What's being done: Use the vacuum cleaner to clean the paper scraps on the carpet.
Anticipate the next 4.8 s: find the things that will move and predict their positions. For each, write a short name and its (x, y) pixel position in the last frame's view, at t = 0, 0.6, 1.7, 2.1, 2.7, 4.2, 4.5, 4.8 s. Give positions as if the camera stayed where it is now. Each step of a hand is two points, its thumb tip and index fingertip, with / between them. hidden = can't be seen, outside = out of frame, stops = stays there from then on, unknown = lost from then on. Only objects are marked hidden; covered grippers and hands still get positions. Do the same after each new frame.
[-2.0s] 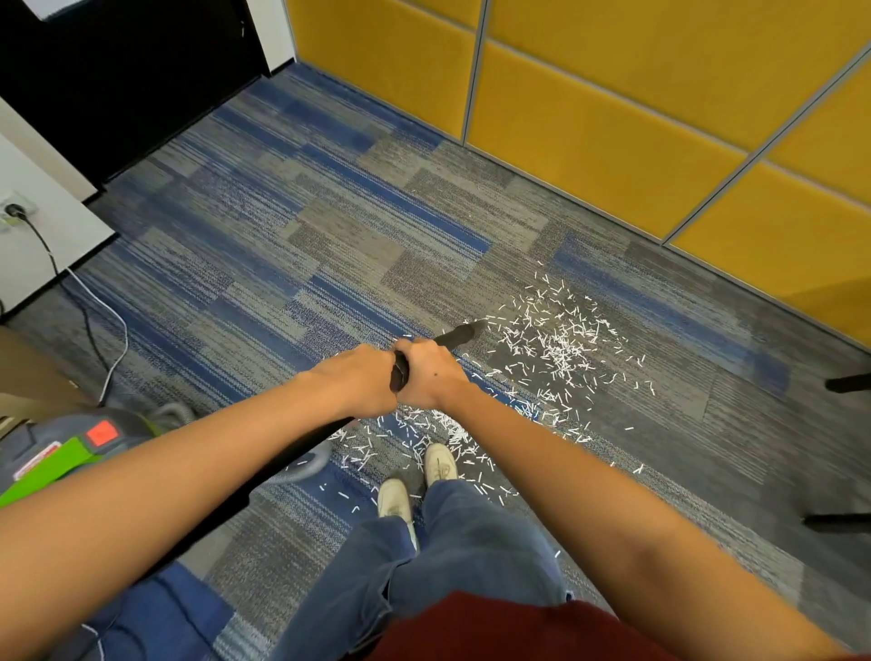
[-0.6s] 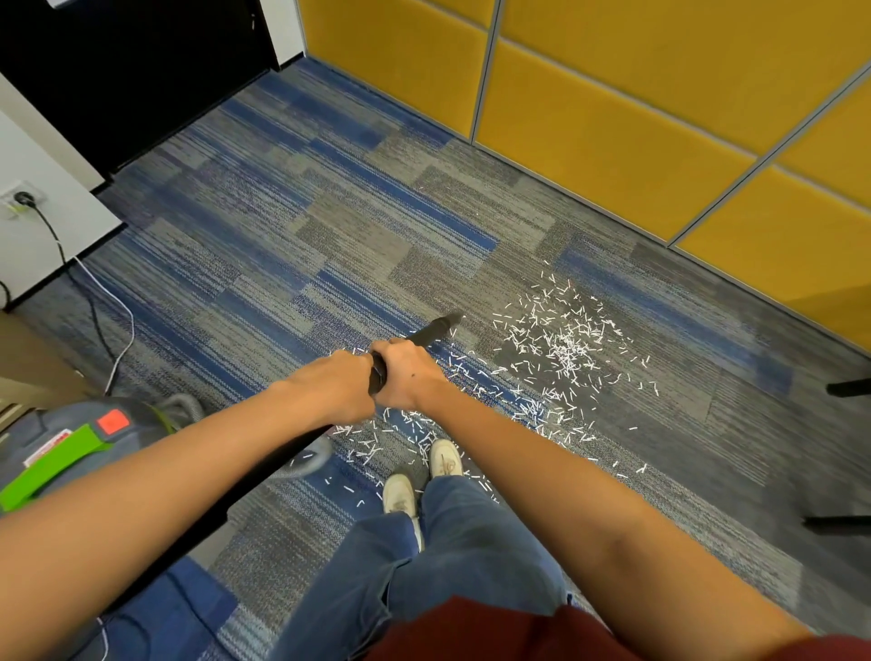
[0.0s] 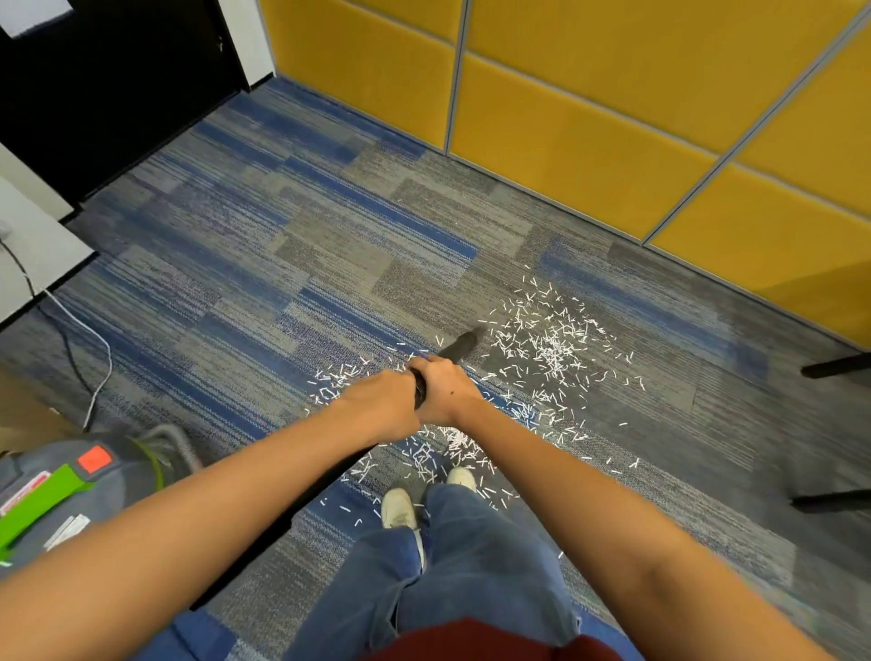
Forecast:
black vacuum cleaner wand: (419, 387) (442, 383) (496, 372) (522, 350) (537, 328) (563, 347) (542, 349) (541, 369)
left hand: (404, 414)/(406, 392) (432, 407)/(432, 386) (494, 391)/(492, 370) (524, 370)/(516, 352) (542, 346)/(533, 331) (567, 362)/(560, 346) (546, 370)/(538, 353) (545, 388)/(541, 376)
right hand: (409, 406)/(408, 379) (432, 397)/(430, 377) (486, 387)/(475, 366) (506, 366)/(495, 344) (520, 349)/(508, 326) (549, 367)/(539, 345) (528, 368)/(518, 346) (530, 381)/(522, 366)

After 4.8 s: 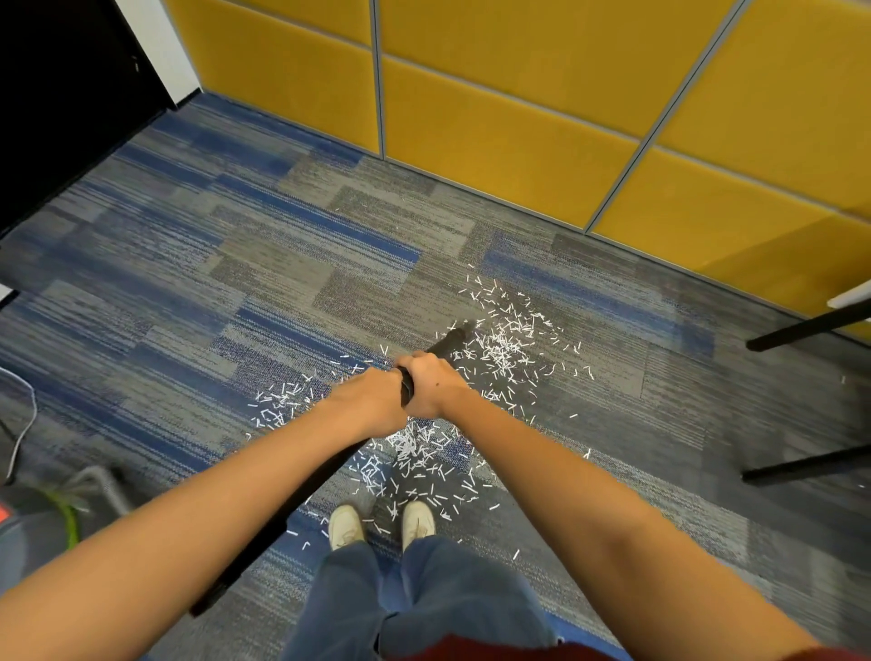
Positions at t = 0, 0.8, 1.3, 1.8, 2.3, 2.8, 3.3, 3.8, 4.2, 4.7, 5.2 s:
black vacuum cleaner wand: (407, 386) (382, 409) (382, 425) (355, 461) (304, 488) (334, 494) (319, 494) (342, 464) (366, 463) (381, 467) (359, 448)
left hand: (394, 410)/(397, 396) (368, 438)/(372, 415) (369, 458)/(373, 434) (333, 501)/(341, 473) (276, 533)/(289, 501) (306, 541)/(318, 503) (291, 545)/(301, 500) (316, 509)/(325, 478) (342, 505)/(349, 478) (353, 505)/(362, 476) (336, 485)/(342, 457)
right hand: (405, 398)/(399, 382) (380, 420)/(374, 403) (380, 437)/(373, 420) (357, 471)/(352, 451) (309, 497)/(306, 477) (338, 500)/(337, 481) (319, 500)/(315, 475) (340, 477)/(340, 450) (363, 476)/(361, 451) (376, 479)/(374, 454) (356, 463)/(349, 433)

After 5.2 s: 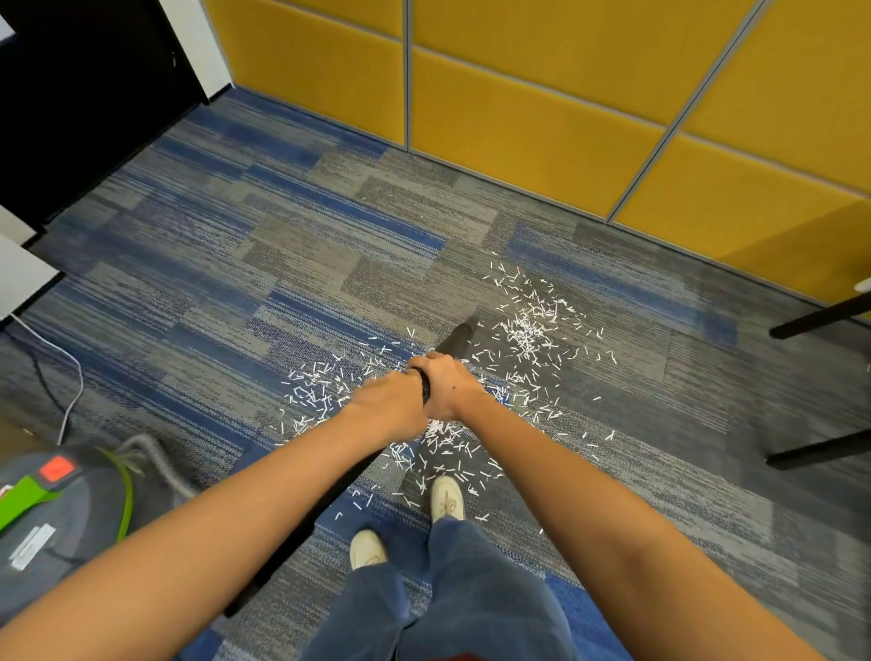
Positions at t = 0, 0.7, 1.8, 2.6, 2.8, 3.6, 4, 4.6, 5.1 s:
black vacuum cleaner wand: (425, 386) (448, 386) (457, 392) (477, 377) (478, 375) (502, 364) (481, 361) (487, 377) (485, 384)
left hand: (411, 410)/(413, 390) (433, 410)/(435, 393) (443, 416)/(444, 395) (467, 396)/(466, 372) (469, 395)/(468, 374) (494, 381)/(492, 363) (471, 380)/(472, 362) (476, 393)/(480, 376) (474, 405)/(481, 385)
right hand: (418, 403)/(410, 378) (439, 402)/(437, 385) (448, 408)/(443, 387) (470, 390)/(463, 370) (471, 388)/(465, 370) (491, 382)/(486, 360) (473, 376)/(467, 357) (480, 388)/(475, 370) (479, 396)/(476, 377)

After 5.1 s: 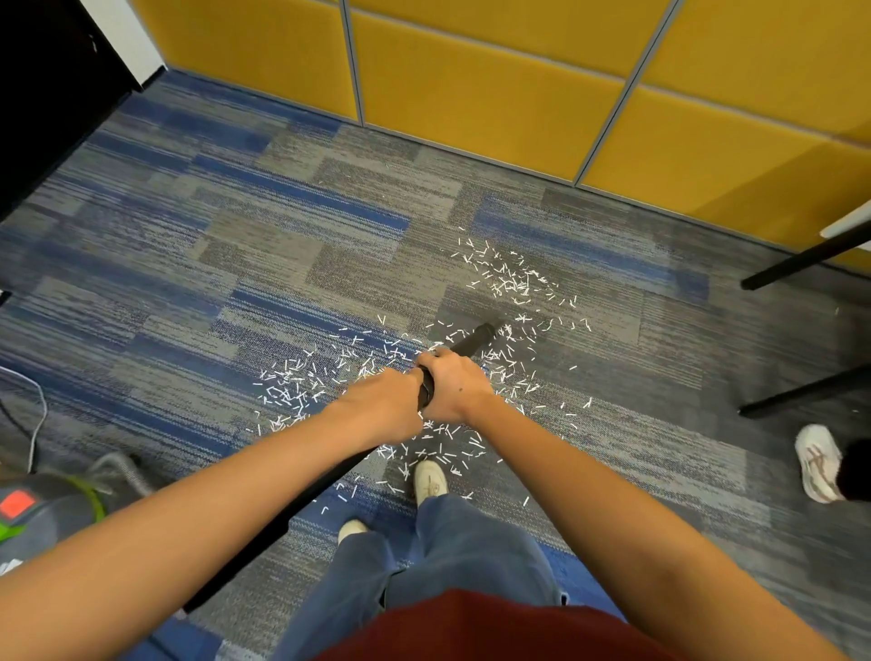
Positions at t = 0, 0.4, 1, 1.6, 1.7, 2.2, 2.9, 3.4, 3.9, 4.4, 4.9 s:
black vacuum cleaner wand: (426, 387) (418, 403) (410, 430) (398, 422) (408, 420) (427, 413) (430, 399) (380, 399) (432, 428) (378, 426) (400, 443)
left hand: (409, 415)/(418, 391) (398, 432)/(408, 402) (387, 464)/(396, 429) (378, 456)/(387, 423) (384, 453)/(393, 423) (407, 443)/(417, 410) (411, 423)/(420, 400) (362, 432)/(373, 405) (410, 457)/(421, 435) (358, 463)/(367, 431) (377, 480)/(388, 450)
right hand: (424, 399)/(421, 378) (412, 414)/(412, 390) (410, 441)/(407, 417) (397, 430)/(393, 407) (405, 428)/(402, 406) (422, 422)/(421, 398) (426, 409)/(428, 390) (381, 409)/(383, 389) (432, 436)/(433, 415) (377, 434)/(381, 414) (400, 453)/(402, 431)

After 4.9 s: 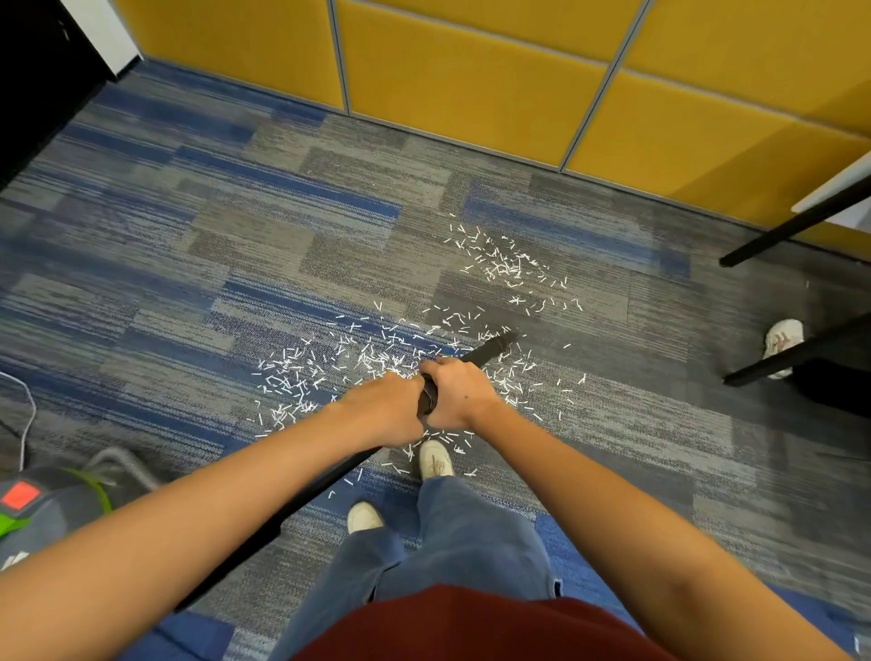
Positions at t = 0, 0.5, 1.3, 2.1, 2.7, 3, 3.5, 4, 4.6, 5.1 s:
black vacuum cleaner wand: (429, 395) (406, 403) (400, 391) (330, 422) (367, 428) (337, 438) (336, 463) (376, 478) (423, 452) (428, 458)
left hand: (415, 424)/(421, 399) (388, 439)/(396, 409) (386, 423)/(392, 395) (311, 460)/(315, 430) (344, 466)/(354, 436) (314, 482)/(320, 446) (315, 512)/(323, 476) (357, 525)/(365, 484) (408, 495)/(412, 464) (413, 496)/(420, 466)
right hand: (426, 408)/(427, 388) (402, 414)/(404, 398) (398, 403)/(397, 385) (335, 430)/(329, 415) (372, 437)/(365, 416) (342, 447)/(336, 428) (349, 468)/(343, 449) (380, 482)/(378, 461) (423, 457)/(420, 440) (430, 462)/(428, 446)

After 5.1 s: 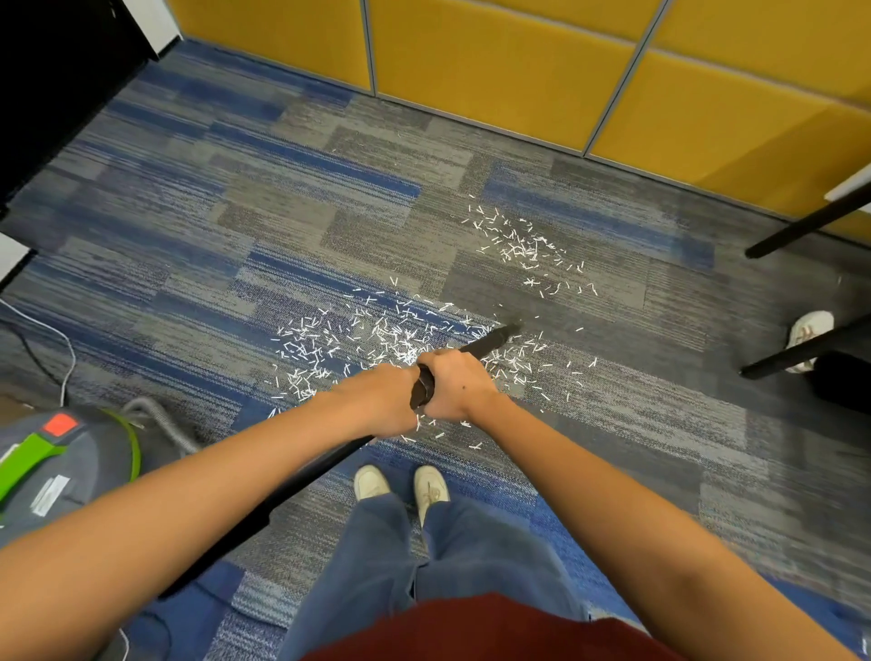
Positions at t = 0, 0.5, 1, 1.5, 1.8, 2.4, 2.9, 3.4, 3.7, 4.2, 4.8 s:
black vacuum cleaner wand: (423, 387) (415, 392) (470, 371) (440, 371) (440, 370) (476, 371) (415, 364) (426, 330) (405, 284) (382, 207) (422, 162)
left hand: (405, 412)/(415, 390) (400, 419)/(411, 391) (461, 396)/(464, 379) (431, 398)/(433, 377) (434, 396)/(437, 376) (463, 394)/(463, 376) (403, 392)/(408, 367) (415, 350)/(419, 337) (395, 305)/(397, 292) (370, 210)/(373, 200) (417, 160)/(417, 156)
right hand: (426, 395)/(426, 382) (418, 397)/(416, 379) (469, 382)/(469, 367) (444, 381)/(438, 367) (445, 381)/(440, 366) (471, 381)/(469, 368) (422, 373)/(413, 359) (431, 338)/(422, 329) (406, 303)/(395, 292) (383, 224)/(373, 210) (421, 183)/(411, 173)

